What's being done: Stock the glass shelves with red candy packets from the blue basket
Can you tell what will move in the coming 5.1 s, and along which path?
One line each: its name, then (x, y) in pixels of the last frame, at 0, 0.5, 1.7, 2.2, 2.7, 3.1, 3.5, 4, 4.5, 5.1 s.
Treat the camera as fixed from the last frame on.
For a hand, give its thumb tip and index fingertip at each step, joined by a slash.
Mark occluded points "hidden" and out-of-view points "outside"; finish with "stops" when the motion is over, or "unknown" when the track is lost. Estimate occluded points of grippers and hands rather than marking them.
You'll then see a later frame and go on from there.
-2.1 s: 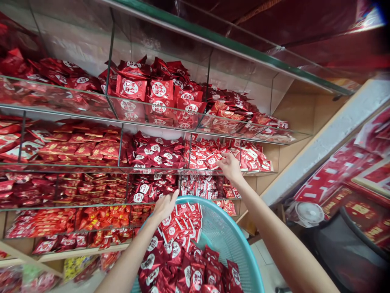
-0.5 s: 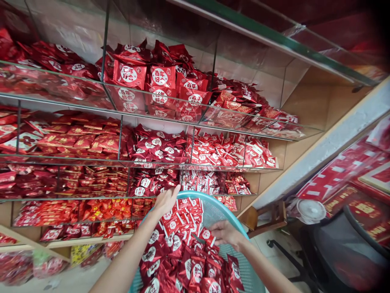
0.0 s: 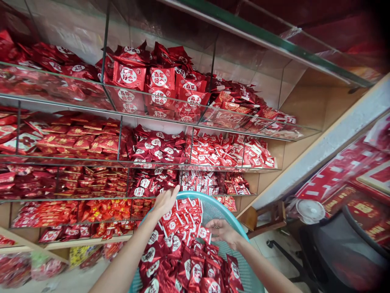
small red and white candy packet: (204, 234) (199, 230) hidden (195, 231) (195, 231) (194, 231) (194, 229) hidden hidden hidden
right hand: (209, 230)/(208, 228) (200, 223)/(202, 226) unknown

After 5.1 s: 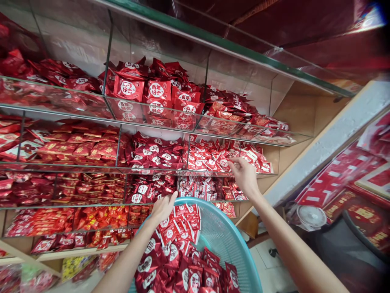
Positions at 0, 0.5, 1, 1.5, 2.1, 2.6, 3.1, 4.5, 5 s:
small red and white candy packet: (225, 164) (203, 225) (201, 239) (193, 231) (192, 230) (192, 230) hidden hidden hidden
small red and white candy packet: hidden hidden hidden hidden hidden hidden hidden (218, 167) (204, 227)
right hand: (230, 163)/(229, 161) (206, 220)/(207, 223) (203, 233)/(206, 237) (196, 225)/(199, 229) (197, 226)/(200, 229) (196, 225)/(199, 229) (201, 219)/(204, 226) (226, 172)/(225, 173) (208, 222)/(214, 226)

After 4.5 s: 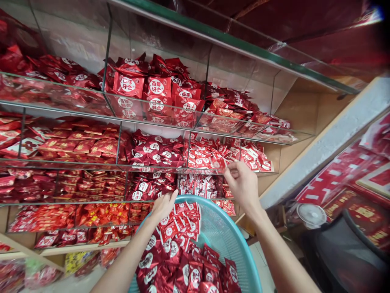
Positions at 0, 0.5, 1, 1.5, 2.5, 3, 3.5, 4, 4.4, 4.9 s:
small red and white candy packet: (218, 165) (204, 224) (193, 231) hidden hidden hidden hidden hidden hidden hidden
small red and white candy packet: hidden hidden hidden hidden (206, 151) (192, 213) (203, 236) (201, 227) (196, 228) hidden
right hand: (226, 170)/(225, 171) (208, 219)/(214, 224) (197, 218)/(203, 222) (206, 206)/(209, 214) (213, 150)/(210, 152) (201, 204)/(204, 209) (210, 229)/(214, 232) (204, 220)/(208, 223) (200, 220)/(202, 223) (208, 210)/(210, 214)

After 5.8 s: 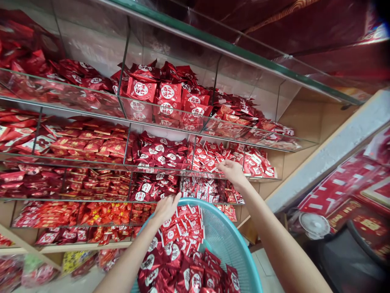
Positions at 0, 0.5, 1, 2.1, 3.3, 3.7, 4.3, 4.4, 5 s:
small red and white candy packet: (212, 164) (192, 213) (185, 222) hidden hidden hidden hidden hidden hidden
small red and white candy packet: hidden hidden hidden hidden (211, 203) (207, 214) (207, 224) (206, 225) (201, 220)
right hand: (216, 164)/(220, 169) (199, 206)/(201, 210) (190, 216)/(192, 219) (199, 159)/(203, 165) (219, 205)/(217, 207) (215, 217)/(216, 222) (214, 218)/(216, 222) (213, 218)/(214, 222) (205, 213)/(209, 218)

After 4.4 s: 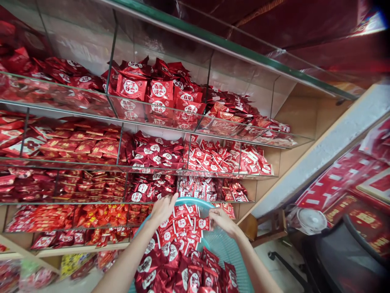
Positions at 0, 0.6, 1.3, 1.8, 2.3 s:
small red and white candy packet: (203, 224) (197, 220) stops
right hand: (209, 217)/(211, 221) (202, 212)/(206, 217) (199, 212)/(204, 217) (201, 212)/(206, 222) (202, 212)/(206, 221)

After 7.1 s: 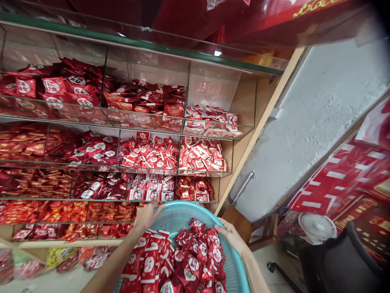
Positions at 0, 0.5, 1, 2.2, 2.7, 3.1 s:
left hand: (163, 205)/(157, 209) (169, 205)/(160, 207) (170, 202)/(161, 203) stops
right hand: (217, 225)/(211, 219) (221, 220)/(216, 215) (179, 230)/(177, 228) (186, 234)/(187, 231) (184, 231)/(185, 223) (201, 241)/(193, 240)

